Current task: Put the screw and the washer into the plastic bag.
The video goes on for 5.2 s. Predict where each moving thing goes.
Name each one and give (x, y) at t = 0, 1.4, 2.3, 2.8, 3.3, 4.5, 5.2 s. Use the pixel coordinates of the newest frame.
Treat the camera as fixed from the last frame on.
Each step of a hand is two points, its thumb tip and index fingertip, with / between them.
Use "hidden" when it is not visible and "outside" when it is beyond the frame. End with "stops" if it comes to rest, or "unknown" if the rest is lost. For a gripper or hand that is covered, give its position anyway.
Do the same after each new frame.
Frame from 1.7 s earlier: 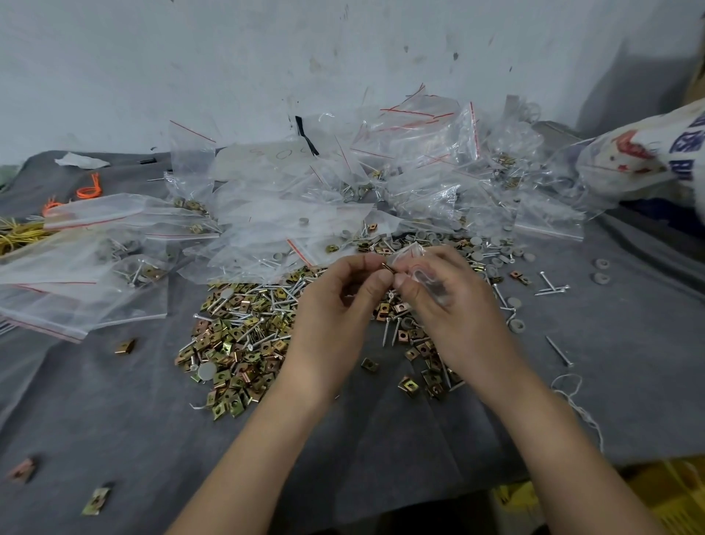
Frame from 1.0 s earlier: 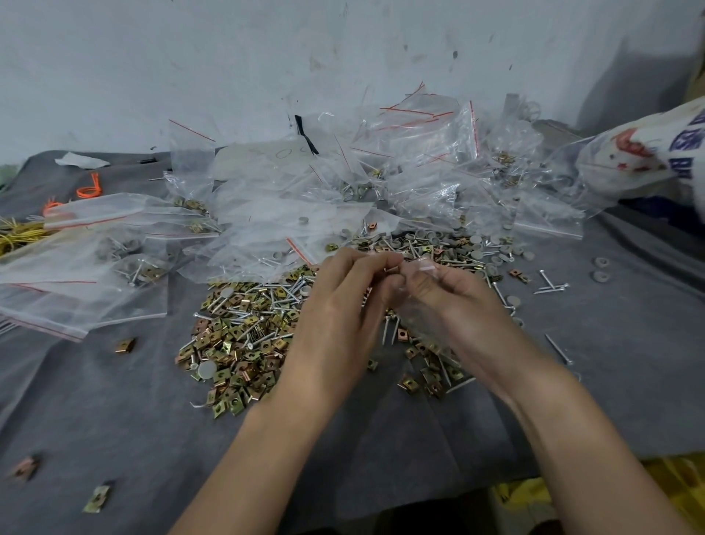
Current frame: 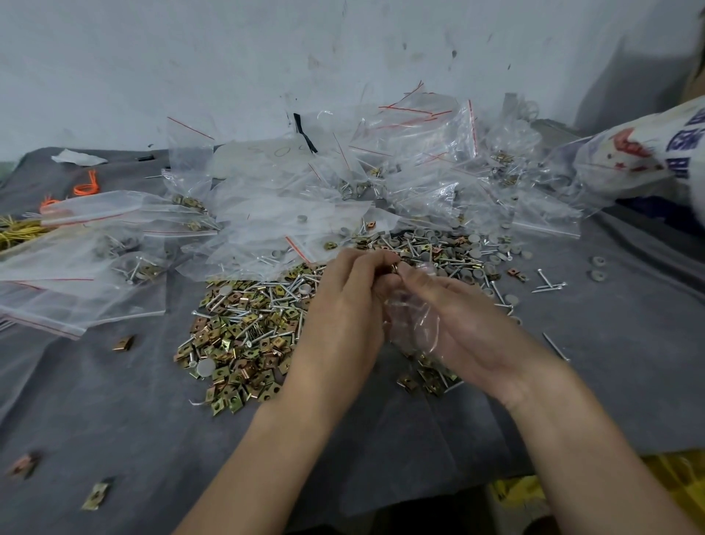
small clear zip bag with hardware: (412, 312) (388, 312) (408, 297) (405, 301) stops
brass clip nut: (393, 268) hidden hidden hidden (369, 292) stops
left hand: (380, 275)/(387, 252) (368, 265)/(383, 276) (374, 285)/(383, 287) (372, 286)/(379, 293) (360, 290)/(371, 281) (362, 296)/(373, 286) (358, 288)/(378, 291)
right hand: (398, 263)/(370, 284) (373, 285)/(360, 292) (373, 295)/(377, 295) (366, 306)/(375, 301) (365, 300)/(368, 293) (370, 304)/(370, 293) (367, 302)/(372, 288)

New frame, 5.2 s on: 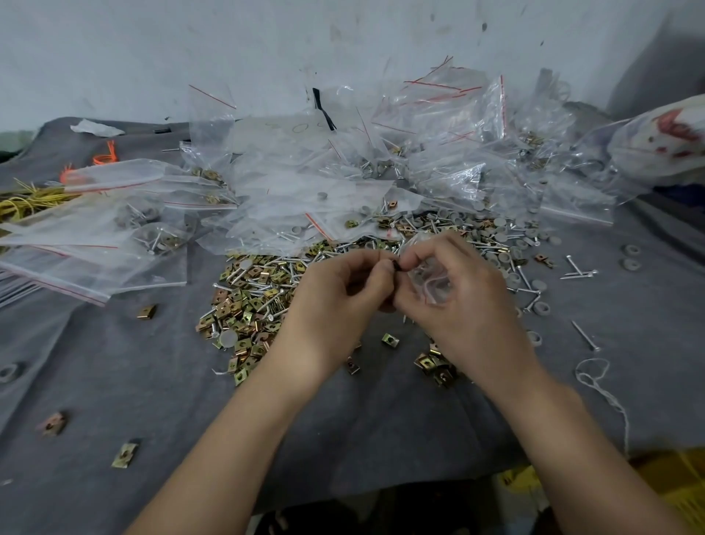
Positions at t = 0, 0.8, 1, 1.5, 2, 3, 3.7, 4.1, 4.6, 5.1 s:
small clear zip bag with hardware: (430, 278) (441, 272) (440, 272) (433, 265) (437, 262) (428, 257) (426, 258) (419, 262) stops
brass clip nut: hidden hidden hidden hidden hidden hidden hidden hidden (314, 224) (330, 223)
left hand: (386, 265)/(407, 268) (387, 248)/(415, 259) (391, 247)/(410, 255) (415, 240)/(423, 235) (370, 228)/(384, 220) (357, 344)/(360, 326) (349, 314)/(354, 308) (320, 279)/(343, 281) (319, 227)/(325, 221) (336, 222)/(343, 203)
right hand: (395, 279)/(400, 265) (403, 272)/(401, 251) (401, 272)/(404, 242) (395, 292)/(436, 191) (404, 284)/(446, 184) (399, 283)/(434, 186) (402, 278)/(436, 186) (395, 281)/(415, 196) stops

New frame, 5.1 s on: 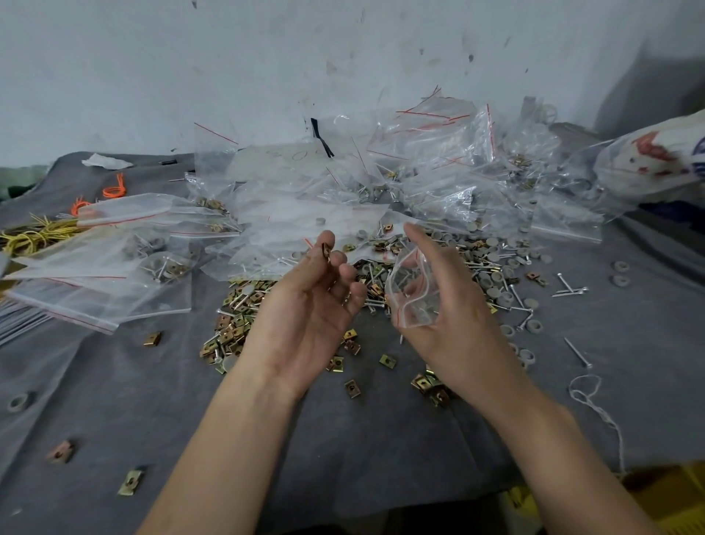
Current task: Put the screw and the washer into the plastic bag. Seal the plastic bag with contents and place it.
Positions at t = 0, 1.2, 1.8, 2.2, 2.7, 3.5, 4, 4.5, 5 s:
small clear zip bag with hardware: (412, 289) (437, 269) (404, 284) (378, 301) (372, 289) (377, 290) (379, 292) (378, 295) (367, 290)
left hand: (332, 250)/(339, 232) (379, 258)/(395, 240) (362, 225)/(367, 210) (340, 241)/(350, 258) (330, 238)/(340, 252) (348, 240)/(360, 257) (361, 245)/(368, 251) (348, 240)/(366, 252) (331, 232)/(348, 245)
right hand: (390, 309)/(406, 229) (408, 282)/(444, 216) (409, 211)/(374, 203) (403, 245)/(385, 235) (395, 224)/(382, 221) (411, 222)/(387, 224) (373, 248)/(377, 234) (368, 246)/(386, 225) (382, 240)/(398, 218)

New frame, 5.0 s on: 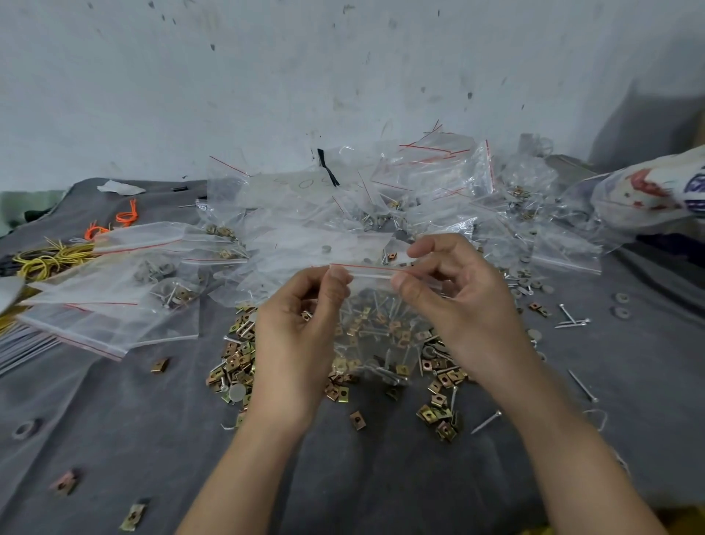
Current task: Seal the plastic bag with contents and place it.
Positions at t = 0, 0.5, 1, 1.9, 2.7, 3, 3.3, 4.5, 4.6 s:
left hand: (341, 266)/(356, 279) (330, 262)/(345, 279) (325, 262)/(342, 285) (343, 270)/(351, 277) (351, 270)/(361, 291) (351, 273)/(366, 286) (348, 272)/(364, 294) (364, 278)/(370, 303) (364, 277)/(369, 297)
right hand: (389, 274)/(405, 254) (410, 274)/(424, 254) (417, 268)/(423, 251) (406, 274)/(402, 270) (398, 278)/(394, 270) (405, 274)/(398, 267) (394, 276)/(386, 266) (380, 281)/(369, 279) (380, 281)/(370, 276)

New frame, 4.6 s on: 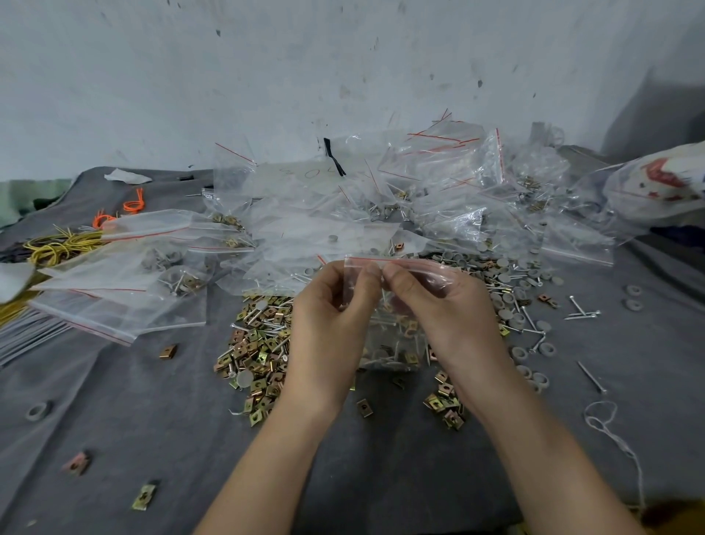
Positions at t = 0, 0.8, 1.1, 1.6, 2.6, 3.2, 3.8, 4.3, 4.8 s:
left hand: (372, 265)/(377, 284) (373, 262)/(386, 278) (376, 266)/(382, 281) (383, 271)/(394, 272) (377, 267)/(387, 274) (375, 264)/(385, 276) (370, 258)/(337, 220) (399, 268)/(396, 264) (400, 270)/(395, 271)
right hand: (389, 268)/(379, 264) (394, 267)/(384, 259) (407, 267)/(396, 264) (398, 268)/(388, 265) (409, 263)/(400, 265) (419, 258)/(411, 257) (418, 254)/(407, 254) (406, 259)/(400, 258) (406, 256)/(398, 259)

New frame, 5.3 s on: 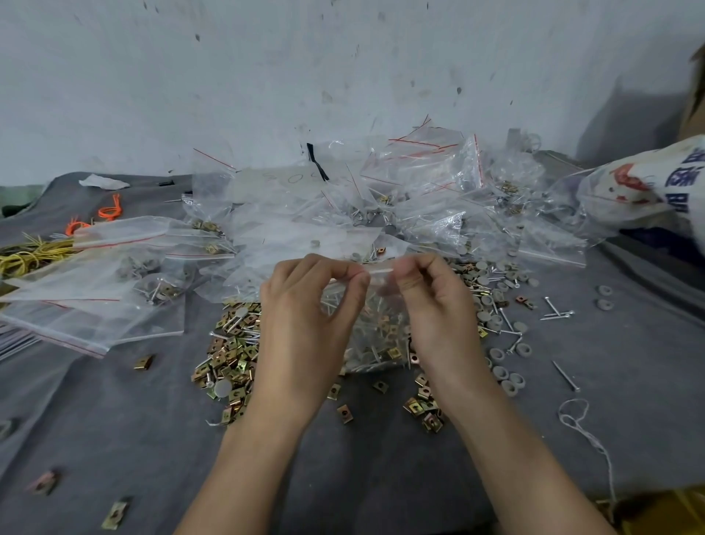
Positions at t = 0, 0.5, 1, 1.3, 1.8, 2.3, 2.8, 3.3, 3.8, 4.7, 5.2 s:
small clear zip bag with hardware: (370, 319) (370, 319) (385, 315) (380, 313) (385, 317) (381, 319) (373, 318) (371, 317) (372, 317) (373, 328) (375, 328)
left hand: (366, 275)/(364, 276) (362, 277)/(359, 279) (344, 276)/(342, 281) (335, 275)/(336, 280) (361, 277)/(362, 279) (352, 271)/(358, 281) (337, 267)/(340, 280) (327, 264)/(330, 278) (322, 261)/(328, 277) (381, 287)/(383, 279) (382, 281)/(381, 281)
right hand: (394, 255)/(386, 266) (385, 257)/(368, 265) (417, 251)/(398, 258) (410, 252)/(390, 260) (372, 282)/(371, 275) (369, 287)/(368, 283) (395, 287)/(393, 282) (417, 284)/(414, 279) (423, 281)/(423, 277) (397, 273)/(390, 285) (382, 267)/(384, 284)

